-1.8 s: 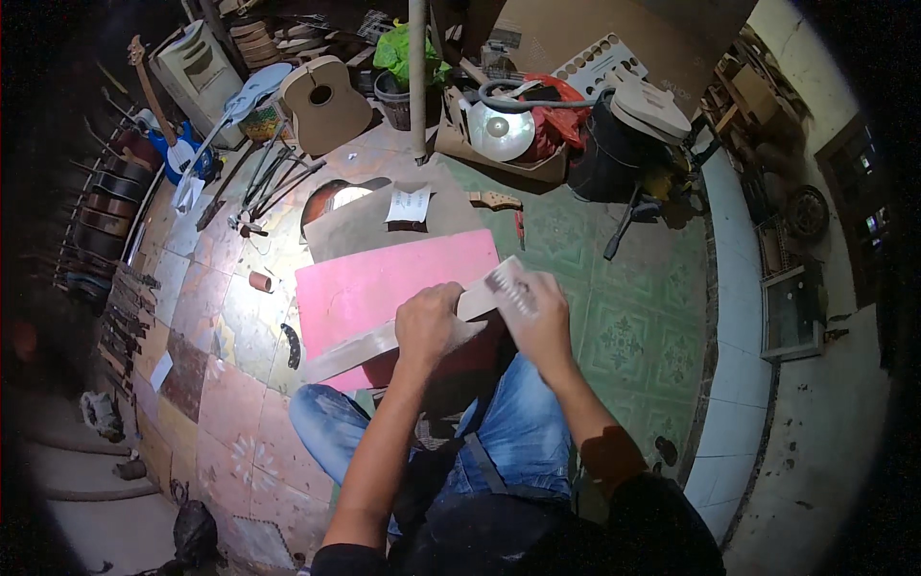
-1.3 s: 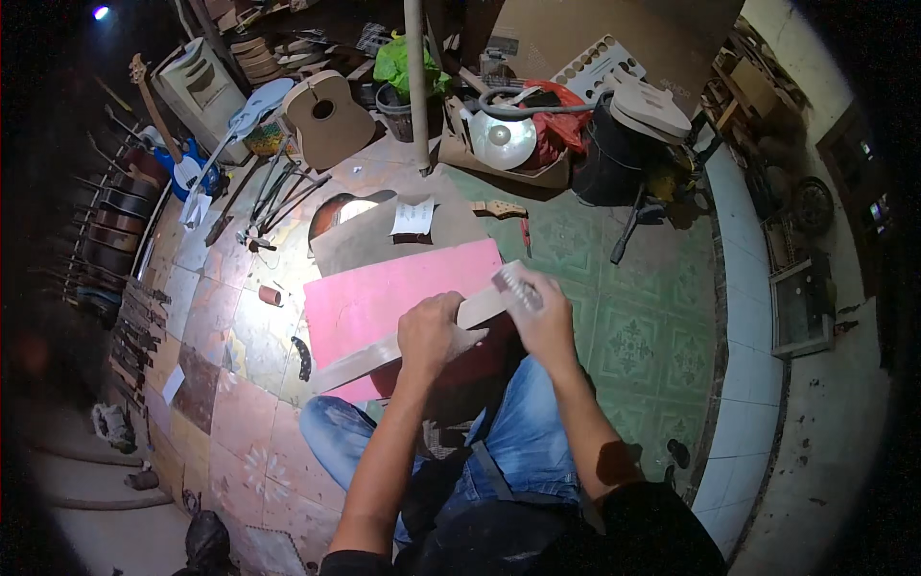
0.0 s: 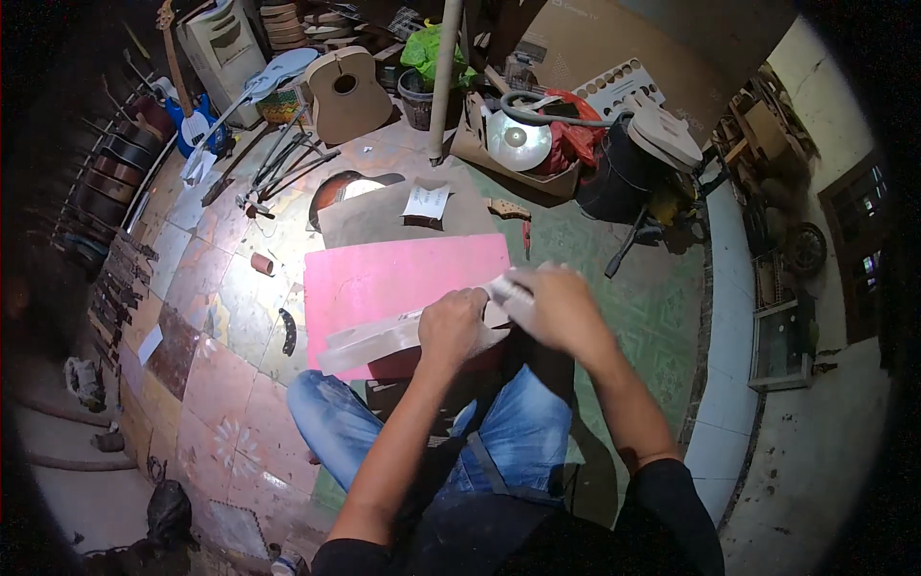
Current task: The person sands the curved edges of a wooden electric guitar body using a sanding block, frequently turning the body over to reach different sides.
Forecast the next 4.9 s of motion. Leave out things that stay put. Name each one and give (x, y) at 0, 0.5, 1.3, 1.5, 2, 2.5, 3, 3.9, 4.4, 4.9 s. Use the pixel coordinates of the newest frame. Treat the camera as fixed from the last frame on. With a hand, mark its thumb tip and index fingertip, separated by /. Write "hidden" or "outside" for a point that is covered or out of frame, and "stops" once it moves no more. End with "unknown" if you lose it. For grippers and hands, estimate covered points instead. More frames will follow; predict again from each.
unfinished wooden electric guitar body: (413, 331) (413, 325) (415, 321) (416, 321) (418, 320) (427, 317) stops
sandpaper-wrapped sanding block: (509, 295) (513, 288) (514, 294) (519, 287) (526, 277) (543, 269) (549, 271) (526, 285) (531, 279) (534, 274)
left hand: (505, 326)/(480, 306) (500, 316)/(475, 298) (493, 314)/(470, 297) (496, 310)/(471, 294) (497, 312)/(470, 293) (499, 312)/(473, 295) (496, 313)/(472, 296) (490, 316)/(467, 297) (489, 315)/(467, 296) (494, 308)/(470, 293)
right hand: (516, 295)/(522, 277) (515, 304)/(522, 274) (517, 299)/(532, 271) (518, 298)/(530, 272) (510, 293)/(520, 265) (518, 289)/(529, 265) (526, 285)/(536, 264) (526, 281)/(536, 267) (529, 279)/(537, 267) (516, 289)/(531, 266)

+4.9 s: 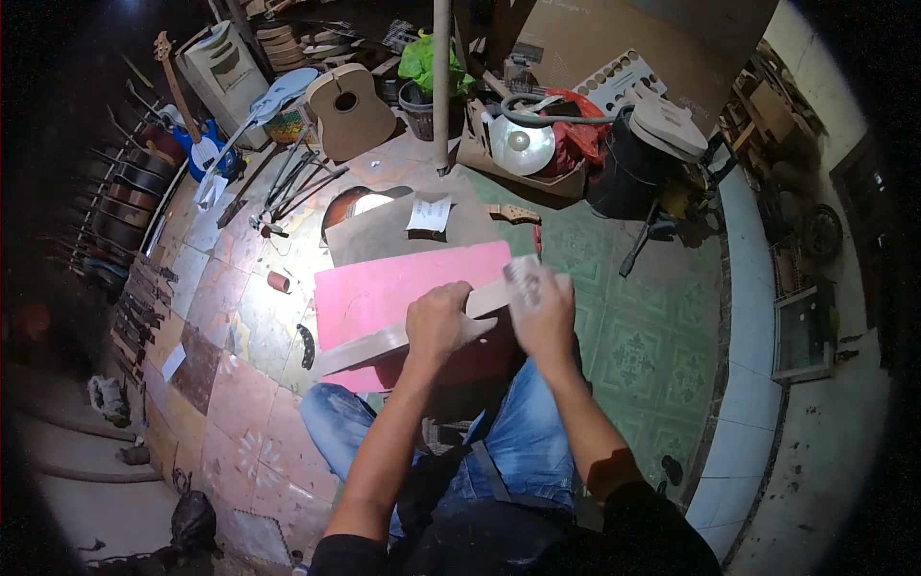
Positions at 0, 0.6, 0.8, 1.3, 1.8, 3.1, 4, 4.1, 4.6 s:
unfinished wooden electric guitar body: (417, 328) (411, 335) (418, 334) (424, 330) (423, 331) (434, 319) (442, 318) (446, 316) (430, 252)
sandpaper-wrapped sanding block: (524, 282) (496, 304) (520, 280) (532, 274) (531, 272) (507, 327) (526, 338) (523, 339) (481, 322)
left hand: (488, 319)/(463, 305) (490, 319)/(464, 305) (494, 321)/(466, 306) (497, 323)/(470, 306) (497, 321)/(471, 307) (474, 306)/(452, 292) (478, 306)/(453, 289) (474, 302)/(447, 285) (376, 296)/(358, 282)
right hand: (506, 299)/(520, 275) (498, 311)/(506, 286) (504, 295)/(514, 271) (515, 287)/(523, 263) (514, 288)/(523, 265) (510, 340)/(510, 272) (505, 329)/(512, 273) (501, 328)/(504, 284) (479, 306)/(478, 313)

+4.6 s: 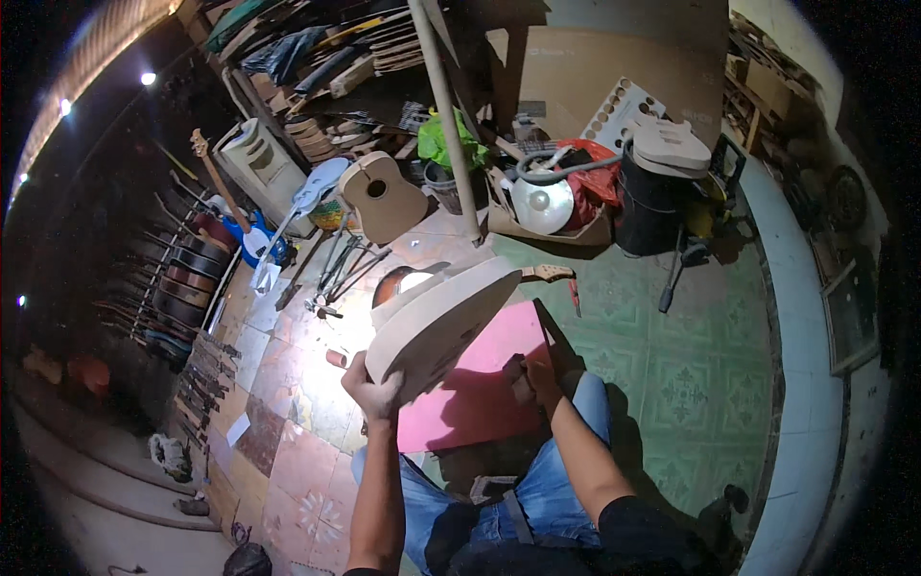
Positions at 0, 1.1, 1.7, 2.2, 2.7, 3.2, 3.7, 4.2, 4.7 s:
unfinished wooden electric guitar body: (440, 325) (430, 360) (419, 374) (428, 387) (437, 392) stops
sandpaper-wrapped sanding block: (520, 380) (495, 388) stops
small folded piece of sandpaper: hidden (536, 338) (479, 327) (482, 340) (503, 342) (488, 368) (493, 353) (501, 353) (493, 379)
left hand: (397, 366)/(384, 355) (412, 405)/(391, 408) (422, 418)/(384, 383) (429, 434)/(394, 401) (440, 436)/(408, 404) (450, 439)/(419, 408) (456, 444)/(422, 412) stops
right hand: (516, 365)/(516, 372) (526, 350)/(528, 344) (481, 344)/(463, 315) (487, 350)/(471, 321) (509, 349)/(489, 325) (497, 378)/(476, 367) (503, 369)/(477, 355) (512, 368)/(487, 353) (515, 369)/(486, 356)

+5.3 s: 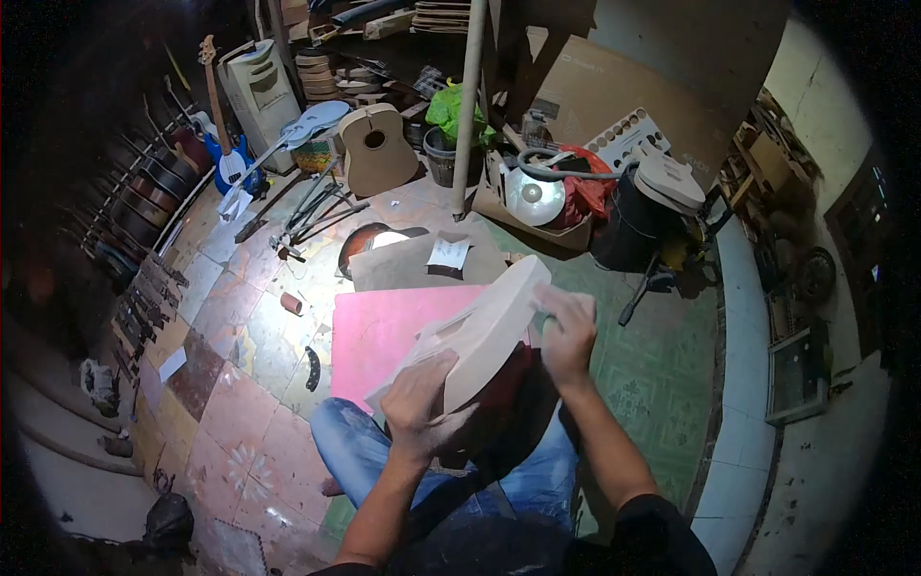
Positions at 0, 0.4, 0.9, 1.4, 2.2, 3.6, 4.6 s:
unfinished wooden electric guitar body: (466, 340) (461, 338) (463, 340) (461, 337) (448, 335) (450, 332) (440, 322)
small folded piece of sandpaper: (540, 310) (508, 329) (525, 293) (520, 294) (467, 334) (486, 283) (520, 286)
left hand: (472, 398)/(450, 359) (470, 397)/(447, 359) (460, 400)/(432, 361) (458, 396)/(433, 357) (440, 392)/(412, 355) (436, 391)/(406, 354) (416, 375)/(380, 342)
right hand: (546, 323)/(532, 302) (520, 348)/(502, 326) (523, 321)/(505, 298) (527, 315)/(512, 296) (507, 327)/(482, 307) (504, 301)/(484, 277) (523, 301)/(500, 253)

